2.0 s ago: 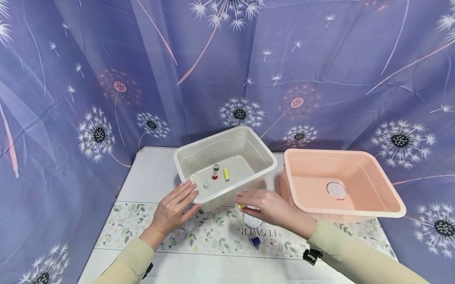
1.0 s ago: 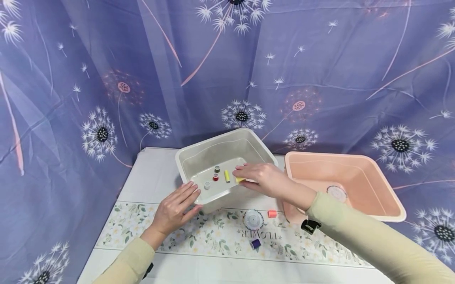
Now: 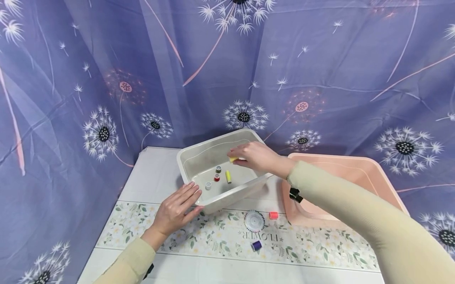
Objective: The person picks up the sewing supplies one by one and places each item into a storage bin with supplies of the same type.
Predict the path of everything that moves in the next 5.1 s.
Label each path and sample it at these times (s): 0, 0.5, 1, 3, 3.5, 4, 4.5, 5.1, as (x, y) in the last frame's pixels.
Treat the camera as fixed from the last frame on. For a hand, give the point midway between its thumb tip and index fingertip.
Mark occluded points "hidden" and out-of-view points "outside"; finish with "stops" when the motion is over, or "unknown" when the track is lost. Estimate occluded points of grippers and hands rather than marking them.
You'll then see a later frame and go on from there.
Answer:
short yellow thread spool: (233, 159) (233, 156) (234, 154) (240, 174) stops
right hand: (234, 160) (233, 158) (235, 157) (242, 166) (244, 176) (248, 185) (252, 197) (253, 205)

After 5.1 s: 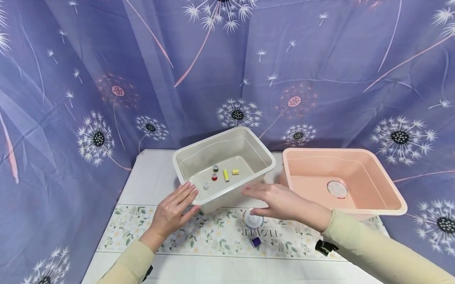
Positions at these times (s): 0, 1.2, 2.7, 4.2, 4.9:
dark purple thread spool: (256, 241) (256, 241) (256, 241) (254, 236) (248, 213)
right hand: (248, 202) (252, 222) (252, 237) (252, 237) (247, 214)

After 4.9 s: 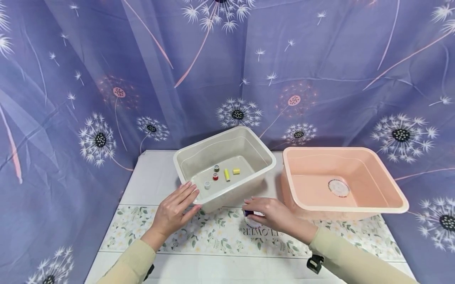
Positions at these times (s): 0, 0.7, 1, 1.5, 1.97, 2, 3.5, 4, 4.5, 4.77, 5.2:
dark purple thread spool: (248, 212) (245, 191) (243, 184) (238, 171) (232, 163) (232, 163) (220, 161) (222, 179) stops
right hand: (248, 214) (245, 192) (244, 184) (238, 172) (232, 165) (231, 165) (219, 162) (223, 161) (228, 159) (231, 161) (235, 163)

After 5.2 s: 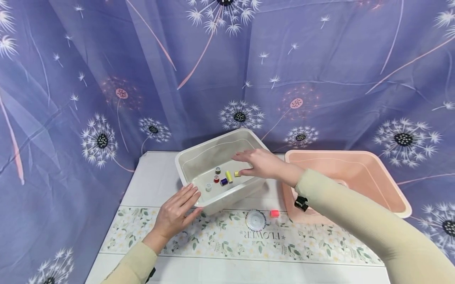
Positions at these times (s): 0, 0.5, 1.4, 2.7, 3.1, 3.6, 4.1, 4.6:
right hand: (238, 166) (242, 171) (253, 185) (258, 208) (262, 210) (265, 211) stops

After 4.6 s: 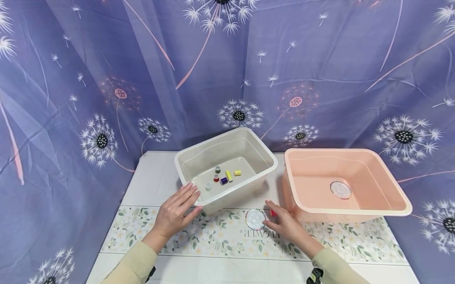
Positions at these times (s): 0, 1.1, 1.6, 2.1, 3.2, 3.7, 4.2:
neon coral thread spool: (273, 213) (274, 217) (274, 221) (274, 222) (263, 218) (256, 209) (250, 197)
right hand: (267, 212) (272, 217) (273, 220) (274, 222) (263, 218) (257, 210) (252, 198)

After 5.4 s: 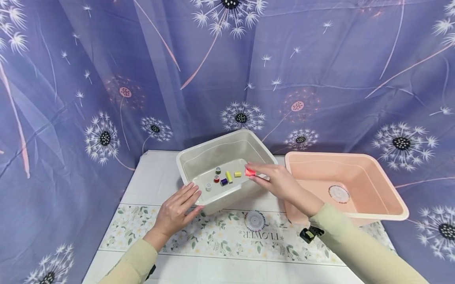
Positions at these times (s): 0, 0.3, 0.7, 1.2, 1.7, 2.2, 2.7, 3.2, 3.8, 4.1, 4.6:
neon coral thread spool: (250, 171) (250, 167) (248, 161) (241, 155) (237, 151) (236, 149) (233, 151) (236, 169) stops
right hand: (251, 173) (250, 168) (248, 162) (241, 157) (237, 154) (236, 152) (233, 154) (232, 154) (235, 154) (237, 155) (244, 157)

